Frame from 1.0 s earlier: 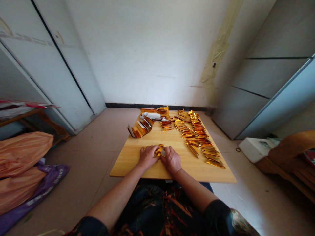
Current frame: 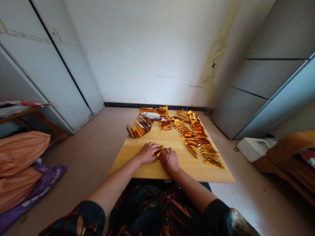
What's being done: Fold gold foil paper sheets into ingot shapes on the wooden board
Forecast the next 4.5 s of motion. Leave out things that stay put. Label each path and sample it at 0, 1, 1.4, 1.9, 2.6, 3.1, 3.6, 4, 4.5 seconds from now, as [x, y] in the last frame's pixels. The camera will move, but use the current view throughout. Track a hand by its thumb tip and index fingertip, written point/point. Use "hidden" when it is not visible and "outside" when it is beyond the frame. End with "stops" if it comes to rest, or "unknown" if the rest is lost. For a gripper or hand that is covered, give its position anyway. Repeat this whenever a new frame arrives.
left hand: [159, 157]/[162, 151] [159, 156]/[163, 150] [163, 156]/[160, 153] [157, 158]/[158, 157] [155, 153]/[157, 155] [156, 154]/[157, 154] [154, 153]/[159, 154] [156, 154]/[160, 152] [157, 153]/[161, 151]
right hand: [161, 155]/[161, 155] [161, 156]/[161, 156] [164, 152]/[164, 152] [162, 158]/[161, 159] [167, 155]/[167, 156] [164, 155]/[166, 156] [164, 155]/[165, 155] [165, 152]/[165, 153] [166, 150]/[167, 152]

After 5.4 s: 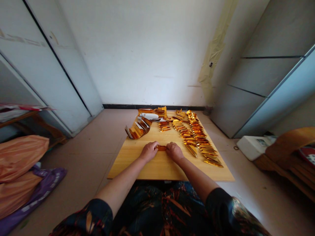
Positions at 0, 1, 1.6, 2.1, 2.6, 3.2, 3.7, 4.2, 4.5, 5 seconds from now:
right hand: [167, 149]/[167, 150] [167, 147]/[169, 147] [168, 148]/[170, 147] [166, 149]/[165, 151] [164, 148]/[165, 148] [157, 148]/[166, 145] [165, 151]/[166, 147] [170, 150]/[167, 149] stops

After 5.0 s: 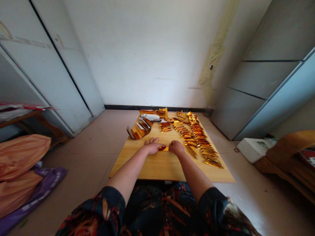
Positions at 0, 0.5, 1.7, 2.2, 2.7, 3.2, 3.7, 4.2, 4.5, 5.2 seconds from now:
left hand: [157, 150]/[165, 147] [159, 149]/[164, 146] [158, 150]/[163, 146] [158, 149]/[164, 146] [159, 150]/[164, 146] [159, 149]/[163, 146] [157, 150]/[160, 144] [158, 150]/[160, 148] [158, 148]/[159, 148] [156, 147]/[157, 149]
right hand: [171, 149]/[169, 148] [173, 150]/[171, 148] [168, 148]/[171, 144] [170, 149]/[172, 145] [173, 149]/[170, 146] [166, 148]/[163, 149] [166, 147]/[163, 149] [166, 148]/[164, 148] [167, 150]/[164, 148] [161, 148]/[163, 148]

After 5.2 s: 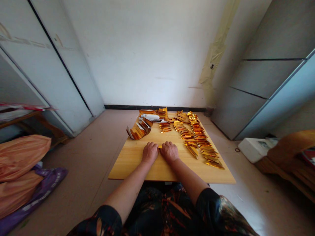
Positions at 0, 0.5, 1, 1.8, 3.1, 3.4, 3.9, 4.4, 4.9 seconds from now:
gold foil paper sheet: [160, 147] [162, 148] [162, 147] [166, 143] [167, 132] stops
left hand: [156, 147]/[157, 149] [156, 147]/[156, 147] [156, 148]/[156, 147] [160, 144]/[161, 143] [160, 135]/[162, 135] [161, 135]/[162, 134] [145, 135]/[144, 135] [139, 137]/[141, 139] [139, 134]/[139, 137]
right hand: [161, 148]/[163, 148] [167, 146]/[167, 147] [167, 146]/[167, 147] [172, 142]/[171, 142] [173, 132]/[171, 134] [173, 134]/[171, 133] [166, 144]/[164, 147] stops

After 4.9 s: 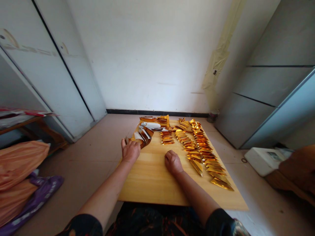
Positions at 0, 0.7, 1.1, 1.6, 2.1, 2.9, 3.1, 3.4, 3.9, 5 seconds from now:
gold foil paper sheet: [132, 140] [159, 158] [163, 172] [167, 172] [167, 166] stops
left hand: [139, 145]/[139, 147] [154, 154]/[152, 156] [155, 168]/[159, 157] [165, 194]/[170, 172] [165, 170]/[164, 173] [160, 163]/[161, 160] [160, 163]/[161, 162] [159, 163]/[162, 163] [159, 165]/[164, 165] [158, 169]/[164, 167]
right hand: [167, 157]/[165, 159] [171, 148]/[173, 143] [173, 169]/[169, 164] [173, 169]/[169, 166] [176, 172]/[170, 164] [174, 159]/[172, 158] stops

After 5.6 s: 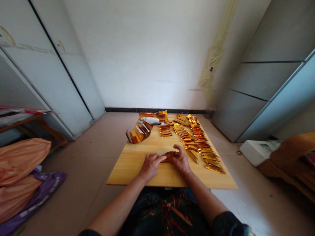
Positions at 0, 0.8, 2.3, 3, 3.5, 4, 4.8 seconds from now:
left hand: [157, 161]/[166, 158] [155, 160]/[159, 152] [158, 162]/[157, 162] [158, 162]/[157, 161] [158, 161]/[159, 158] [159, 154]/[162, 152] [158, 153]/[161, 151]
right hand: [174, 158]/[173, 147] [170, 153]/[166, 150] [168, 154]/[166, 152] [170, 154]/[168, 156] unknown

